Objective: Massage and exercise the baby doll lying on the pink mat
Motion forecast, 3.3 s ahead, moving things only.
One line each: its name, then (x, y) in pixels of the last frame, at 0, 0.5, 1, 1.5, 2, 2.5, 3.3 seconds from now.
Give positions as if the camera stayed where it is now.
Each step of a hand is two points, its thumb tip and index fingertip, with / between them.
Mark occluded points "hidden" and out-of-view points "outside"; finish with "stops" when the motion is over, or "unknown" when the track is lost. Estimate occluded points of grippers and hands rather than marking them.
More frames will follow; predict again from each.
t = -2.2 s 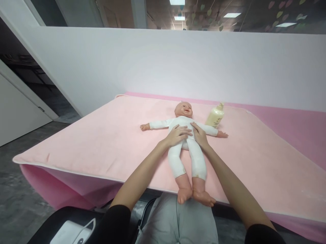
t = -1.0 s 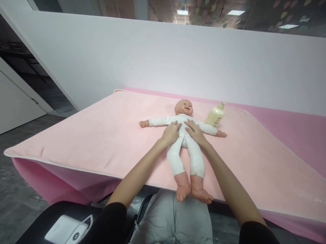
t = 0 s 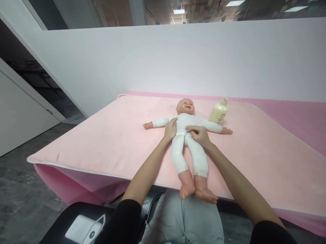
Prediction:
left hand: (175, 123)/(178, 118) (175, 123)/(179, 120) (195, 133)/(199, 131) (186, 127)/(186, 120) (172, 127)/(178, 119) (175, 126)/(181, 121) (186, 125)/(186, 119)
right hand: (192, 131)/(187, 133) (189, 127)/(188, 122) (192, 124)/(193, 118) (193, 126)/(190, 123) (183, 132)/(179, 128) (196, 123)/(197, 119) (189, 130)/(186, 130)

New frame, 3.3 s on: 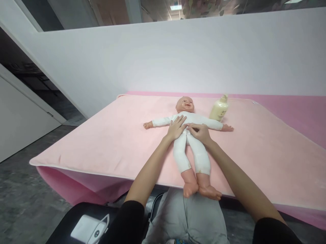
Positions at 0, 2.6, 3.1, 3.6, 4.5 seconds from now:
left hand: (186, 123)/(186, 117) (173, 121)/(177, 113) unknown
right hand: (190, 128)/(186, 128) (202, 124)/(199, 116) unknown

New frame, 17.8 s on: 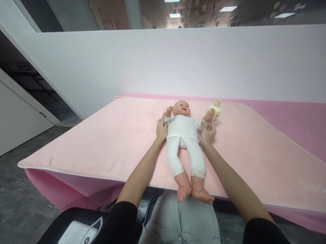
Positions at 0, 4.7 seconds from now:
left hand: (165, 123)/(164, 114) (166, 115)/(162, 111)
right hand: (202, 123)/(207, 120) (196, 121)/(194, 117)

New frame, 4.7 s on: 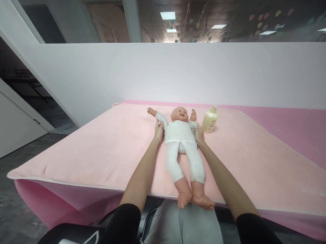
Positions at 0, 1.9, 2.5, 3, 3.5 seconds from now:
left hand: (165, 121)/(161, 117) (167, 124)/(167, 127) (167, 124)/(166, 128) (165, 129)/(165, 127) (167, 126)/(168, 125)
right hand: (194, 127)/(192, 123) (194, 127)/(192, 126) (193, 126)/(193, 128) (196, 133)/(196, 130) (197, 130)/(195, 125)

